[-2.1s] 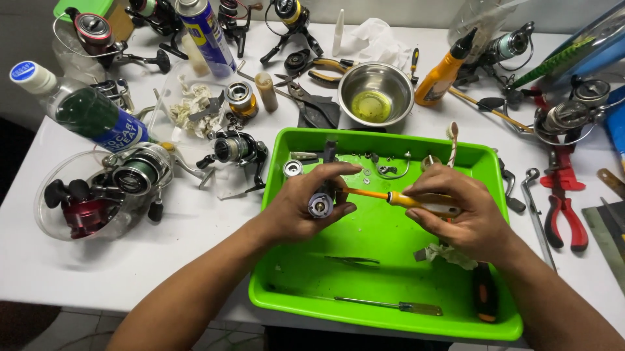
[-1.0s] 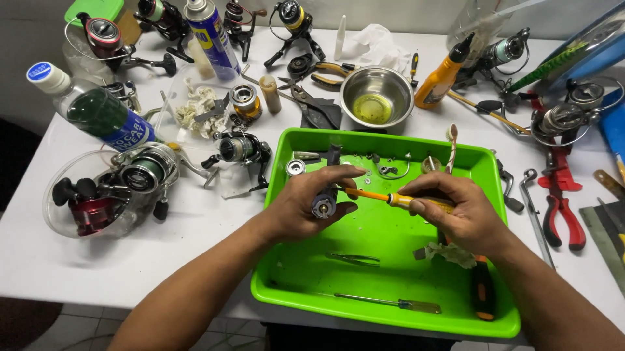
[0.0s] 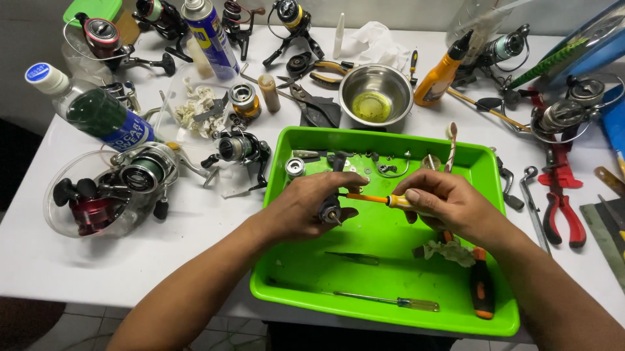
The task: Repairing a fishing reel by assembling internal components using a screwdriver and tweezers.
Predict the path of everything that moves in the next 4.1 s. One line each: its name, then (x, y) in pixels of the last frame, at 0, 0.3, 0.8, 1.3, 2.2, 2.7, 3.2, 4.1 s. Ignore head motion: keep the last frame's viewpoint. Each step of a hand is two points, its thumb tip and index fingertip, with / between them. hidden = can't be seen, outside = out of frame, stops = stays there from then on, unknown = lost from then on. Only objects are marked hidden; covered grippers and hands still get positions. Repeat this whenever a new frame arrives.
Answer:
dark grey fishing reel body: (332, 198) (328, 192) (325, 191) (327, 190) (327, 188) (325, 186) (317, 182) (321, 182)
yellow and white screwdriver with orange shaft: (398, 202) (400, 195) (398, 200) (405, 192) (405, 187) (402, 190) (400, 200) (393, 205)
left hand: (350, 212)/(365, 177) (354, 216)/(360, 173) (353, 213)/(351, 175) (355, 217)/(353, 173) (354, 216)/(354, 172) (350, 212)/(353, 168) (306, 164)/(342, 177) (321, 179)/(327, 196)
right hand: (411, 193)/(396, 193) (408, 203)/(402, 187) (436, 184)/(406, 172) (445, 178)/(430, 162) (444, 193)/(439, 163) (444, 188)/(427, 170) (430, 206)/(425, 189) (416, 215)/(413, 200)

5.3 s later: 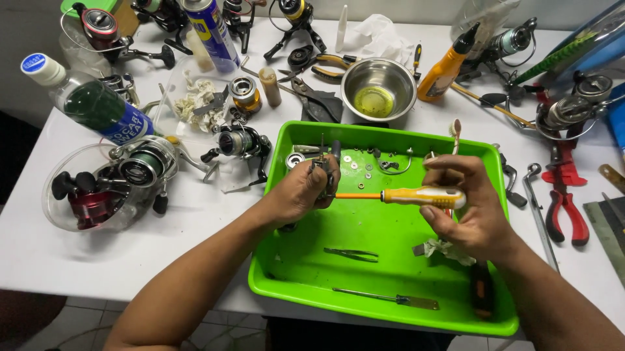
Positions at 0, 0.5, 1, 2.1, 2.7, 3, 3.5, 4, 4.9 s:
dark grey fishing reel body: (324, 175) (326, 177) (327, 175) (332, 185) (335, 188) (332, 184) stops
yellow and white screwdriver with orange shaft: (396, 196) (401, 196) (402, 192) (425, 179) (417, 178) (412, 181) (410, 181) (409, 180) (407, 184)
left hand: (321, 173)/(329, 190) (341, 203)/(338, 190) (343, 197)/(343, 183) (341, 207)/(358, 148) (341, 208)/(347, 135) (335, 204)/(344, 134) (333, 207)/(347, 135) (332, 205)/(344, 134) (339, 198)/(341, 129)
right hand: (425, 206)/(428, 170) (435, 202)/(427, 162) (440, 185)/(426, 156) (467, 179)/(453, 164) (456, 181)/(443, 166) (456, 181)/(442, 167) (448, 183)/(440, 161) (448, 182)/(444, 157) (441, 192)/(436, 168)

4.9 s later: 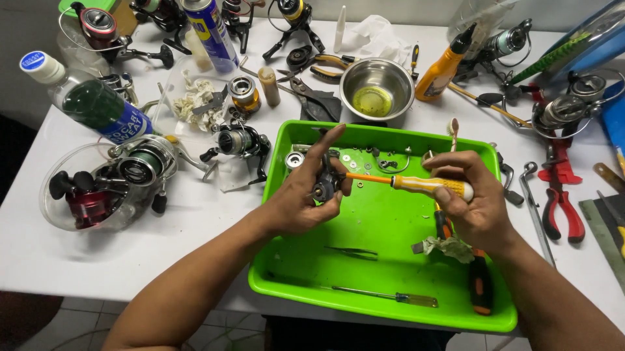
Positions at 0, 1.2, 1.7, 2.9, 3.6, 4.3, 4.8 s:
right hand: (439, 189)/(433, 166) (438, 188)/(442, 156) (441, 187)/(448, 159) (437, 190)/(434, 175) (428, 201)/(434, 172) (434, 197)/(436, 167) (451, 192)/(433, 166)

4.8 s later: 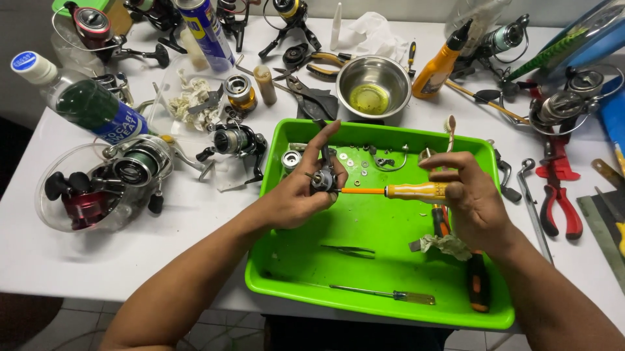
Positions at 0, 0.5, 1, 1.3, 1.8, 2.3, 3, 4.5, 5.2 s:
dark grey fishing reel body: (324, 175) (325, 175) (324, 175) (324, 176) (326, 176) (325, 178) (325, 176) (315, 165) (322, 171)
yellow and white screwdriver with orange shaft: (399, 191) (400, 191) (399, 190) (400, 191) (402, 189) (402, 189) (402, 188) (413, 182) (404, 185)
left hand: (328, 198)/(337, 123) (329, 196)/(337, 123) (330, 196)/(336, 123) (331, 197)/(337, 124) (333, 200)/(337, 124) (334, 200)/(338, 125) (334, 198)/(335, 122) (319, 183)/(331, 117) (321, 197)/(340, 127)
right hand: (448, 191)/(431, 164) (432, 194)/(437, 166) (442, 191)/(433, 166) (441, 191)/(430, 167) (432, 196)/(435, 159) (438, 188)/(433, 162) (439, 181)/(431, 155) (447, 184)/(448, 166) (436, 187)/(436, 171)

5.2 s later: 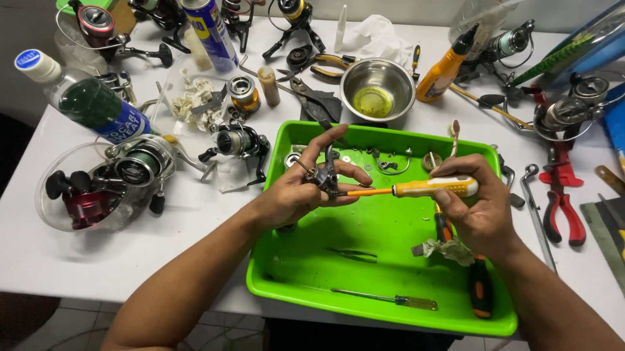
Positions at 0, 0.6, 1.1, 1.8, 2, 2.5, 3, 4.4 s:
dark grey fishing reel body: (325, 175) (327, 174) (327, 175) (328, 174) (328, 174) (327, 174) (326, 174) (347, 189)
yellow and white screwdriver with orange shaft: (407, 189) (406, 197) (407, 200) (405, 202) (406, 197) (406, 197) (405, 196) (376, 227)
left hand: (324, 201)/(345, 130) (332, 192)/(343, 129) (321, 200)/(346, 133) (329, 193)/(346, 132) (324, 197)/(344, 132) (322, 198)/(345, 132) (324, 196)/(344, 131) (353, 219)/(372, 158)
right hand: (440, 192)/(440, 176) (442, 203)/(436, 179) (445, 212)/(445, 178) (447, 215)/(440, 183) (444, 212)/(448, 176) (445, 196)/(443, 167) (445, 198)/(436, 169) (399, 227)/(389, 206)

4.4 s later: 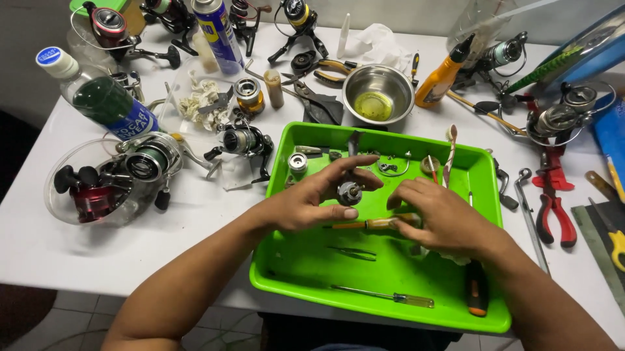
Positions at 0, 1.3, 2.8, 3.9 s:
dark grey fishing reel body: (350, 185) (338, 142) (339, 145) (363, 177)
yellow and white screwdriver with orange shaft: (377, 223) (361, 192) (419, 160) (419, 160)
left hand: (355, 214)/(374, 156) (347, 159)/(347, 138) (330, 144)/(352, 140) (362, 197)/(376, 142)
right hand: (398, 225)/(388, 206) (374, 209)/(354, 195) (407, 157)/(426, 139) (372, 176)/(366, 187)

